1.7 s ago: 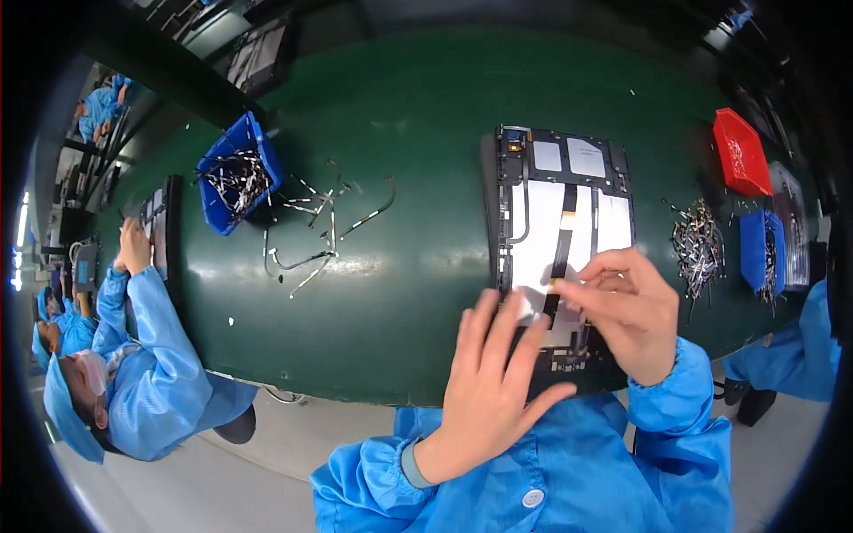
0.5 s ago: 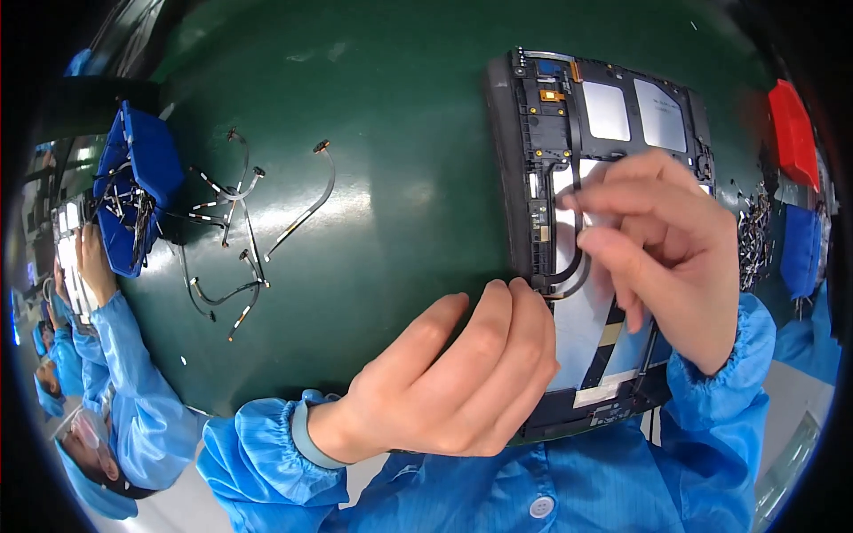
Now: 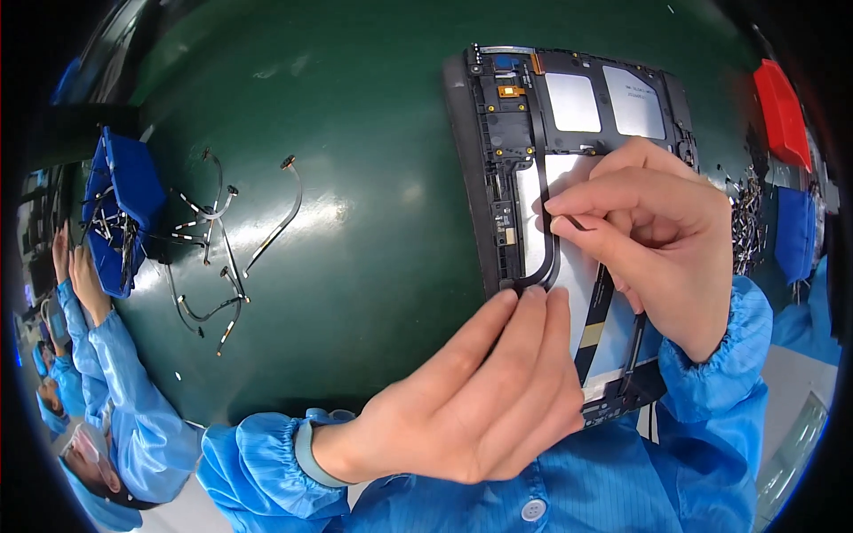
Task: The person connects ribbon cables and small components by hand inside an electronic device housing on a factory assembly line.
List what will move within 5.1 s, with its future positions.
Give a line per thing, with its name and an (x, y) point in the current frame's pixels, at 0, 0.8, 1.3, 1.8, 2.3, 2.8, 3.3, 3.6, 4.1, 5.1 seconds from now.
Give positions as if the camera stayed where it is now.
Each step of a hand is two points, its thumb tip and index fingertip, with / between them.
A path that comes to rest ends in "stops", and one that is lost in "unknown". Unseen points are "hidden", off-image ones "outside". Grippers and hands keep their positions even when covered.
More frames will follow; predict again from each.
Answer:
black tablet housing with silver panels: (580, 233) (580, 233) (540, 215) (479, 137) outside outside outside stops
thin black ribbon cable: (553, 260) (561, 249) (484, 258) hidden hidden hidden hidden hidden hidden hidden
thin ribbon cable with gold connector: hidden hidden hidden hidden (759, 209) (729, 232) (674, 268) (674, 268) (674, 268) (635, 244)
thin ribbon cable with gold connector: hidden hidden hidden (771, 183) (771, 183) (771, 183) (771, 183) (755, 235) (707, 326) (687, 243)
left hand: (589, 403)/(524, 352) (589, 399)/(523, 347) (510, 394)/(469, 321) (329, 242)/(302, 167) outside outside (576, 162)/(618, 115) (619, 349)/(661, 312) (578, 337)/(618, 303) (649, 324)/(680, 288)
right hand: (573, 227)/(560, 199) (576, 209)/(569, 183) (600, 281)/(622, 189) (770, 241)/(771, 211) (760, 225)/(764, 220) (765, 246)/(770, 234) (722, 236)/(731, 210) (761, 210)/(767, 194) (683, 371)/(704, 341) (720, 277)/(730, 240)

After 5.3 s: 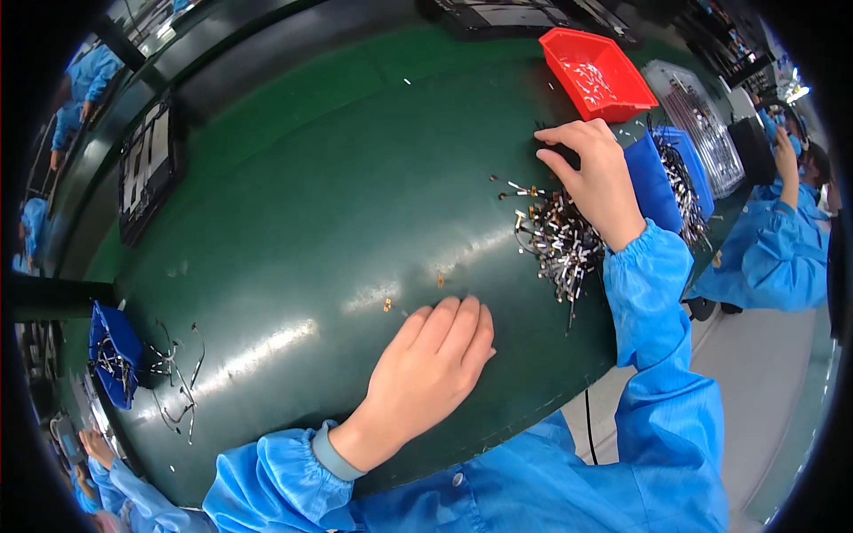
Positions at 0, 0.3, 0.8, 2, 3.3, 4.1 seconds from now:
thin ribbon cable with gold connector: (456, 289) (457, 312) (461, 312) (471, 321) stops
small black rubber cap: hidden hidden (483, 254) (477, 289) hidden (435, 277)
left hand: (474, 348)/(480, 310) (456, 372)/(470, 343) (450, 356)/(460, 328) (494, 363)/(480, 331) (408, 353)/(404, 315) (427, 361)/(414, 319)
right hand: (549, 156)/(543, 139) (529, 182)/(526, 175) (500, 260)/(506, 245) (497, 291)/(480, 272) (461, 252)/(455, 241) (444, 260)/(464, 244)

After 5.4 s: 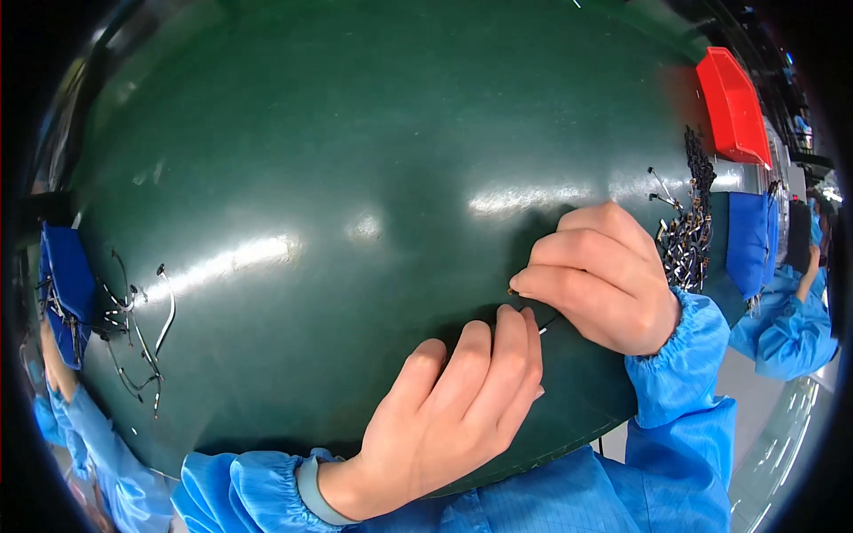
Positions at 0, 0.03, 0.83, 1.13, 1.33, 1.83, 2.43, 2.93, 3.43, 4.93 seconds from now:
black tablet housing with silver panels: hidden hidden hidden hidden hidden hidden hidden hidden outside (459, 385)
thin ribbon cable with gold connector: (514, 300) (515, 300) (513, 300) (396, 314) (310, 322) (157, 328) stops
thin ribbon cable with gold connector: (552, 321) (552, 321) (552, 321) (549, 315) (544, 326) (604, 424) (618, 442) (609, 410) hidden (455, 401)
left hand: (523, 372)/(513, 322) (524, 372)/(513, 321) (529, 378)/(508, 324) (514, 399)/(487, 334) (323, 358)/(284, 291) (540, 531)/(572, 469) (594, 513)/(644, 461) (603, 498)/(636, 472) outside (387, 532)/(393, 495)
right hand: (547, 300)/(535, 269) (547, 302)/(535, 271) (577, 308)/(553, 272) (570, 296)/(566, 267) (598, 311)/(600, 298) (668, 443)/(678, 456) (662, 480)/(689, 488) (681, 448)/(701, 442) (709, 49)/(706, 32) (457, 429)/(430, 411)

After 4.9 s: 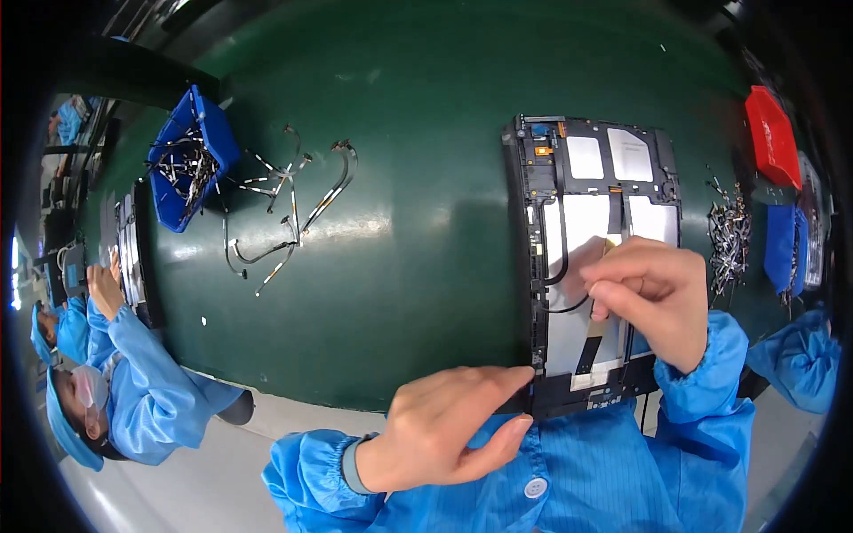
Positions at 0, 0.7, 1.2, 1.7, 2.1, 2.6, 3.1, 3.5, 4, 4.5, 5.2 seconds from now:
black tablet housing with silver panels: (597, 264) (586, 248) (586, 248) (586, 248) (586, 248) (582, 242) outside outside outside stops
thin ribbon cable with gold connector: (573, 306) (566, 284) (568, 274) (570, 265) (567, 275) (551, 258) hidden hidden hidden hidden hidden
pile of ribbon cables with gold connectors: (728, 243) (728, 243) (728, 243) (728, 243) (728, 243) (728, 243) (715, 239) (651, 245) (641, 225) stops
thin ribbon cable with gold connector: hidden hidden hidden hidden hidden hidden hidden (699, 232) (706, 212) (707, 225) (701, 225)
left hand: (511, 415)/(524, 373) (536, 343)/(526, 306) (589, 376)/(553, 319) (592, 375)/(551, 321) (598, 373)/(556, 318) (515, 374)/(483, 303) (329, 0)/(341, 0) outside (670, 230)/(684, 204) (686, 269)/(703, 252) (685, 273)/(698, 249)
right hand: (594, 297)/(579, 277) (583, 270)/(569, 251) (583, 261)/(574, 242) (579, 237)/(574, 214) (567, 230)/(571, 192) (647, 326)/(686, 250) (712, 295)/(730, 261) (648, 337)/(660, 284) (751, 243)/(754, 232) (738, 231)/(740, 217) (738, 234)/(743, 231)

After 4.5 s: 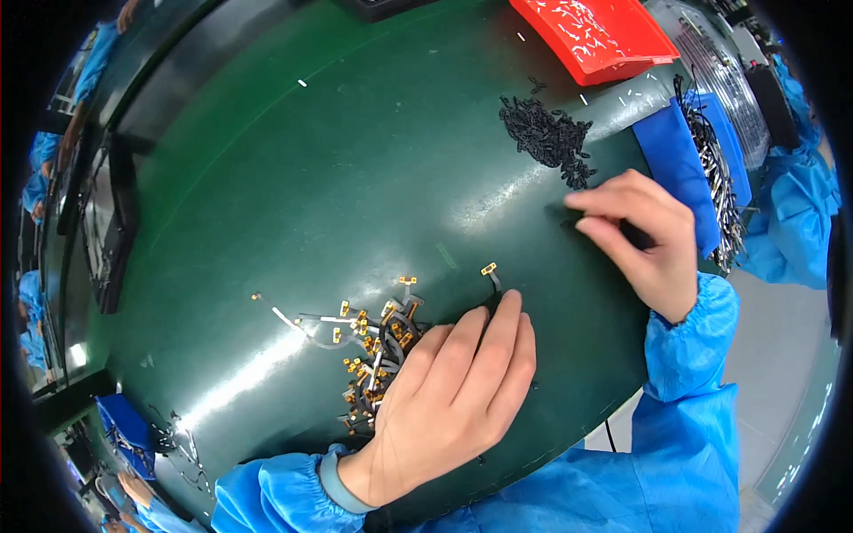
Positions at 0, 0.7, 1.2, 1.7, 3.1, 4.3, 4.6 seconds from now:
thin ribbon cable with gold connector: (497, 288) (496, 285) (504, 281) (491, 298) (501, 305) stops
thin ribbon cable with gold connector: (407, 290) (407, 290) (407, 290) (407, 290) (413, 289) (424, 283) (431, 287)
small black rubber cap: hidden hidden (541, 254) (484, 263) (496, 269) stops
small black rubber cap: hidden hidden hidden hidden (509, 227) (422, 274) (430, 275)
left hand: (493, 362)/(514, 322) (502, 357)/(509, 317) (520, 356)/(508, 316) (530, 361)/(506, 324) (430, 363)/(428, 314) (463, 357)/(434, 317) (468, 364)/(437, 326)
right hand: (590, 221)/(580, 202) (592, 226)/(597, 217) (552, 261)/(551, 243) (531, 295)/(513, 265) (546, 225)/(535, 200) (451, 280)/(436, 259) (478, 291)/(437, 266)

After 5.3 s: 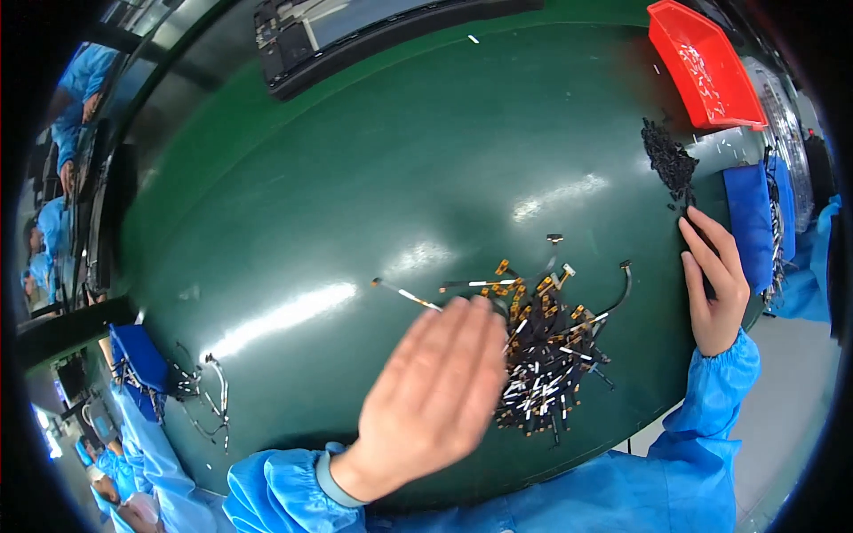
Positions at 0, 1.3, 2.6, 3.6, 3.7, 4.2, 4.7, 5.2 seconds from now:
pile of ribbon cables with gold connectors: (544, 357) (544, 357) (544, 357) (544, 357) (544, 357) (544, 357) (544, 357) (581, 269)
thin ribbon cable with gold connector: (420, 300) (374, 307) (376, 315) (376, 309) (373, 308) (353, 340) (351, 334) hidden
small black rubber cap: hidden hidden (475, 233) (470, 234) (414, 269) (383, 293) hidden hidden
left hand: (488, 363)/(492, 324) (379, 354)/(378, 338) (373, 360)/(378, 343) (382, 364)/(382, 341) (384, 361)/(383, 341) (384, 357)/(391, 350) (381, 362)/(385, 344) (380, 316)/(361, 285)
right hand: (691, 253)/(684, 223) (501, 217)/(477, 189) (507, 223)/(489, 203) (479, 235)/(461, 217) (432, 265)/(411, 248) (400, 295)/(369, 284) (430, 313)/(376, 286) (566, 384)/(528, 355)

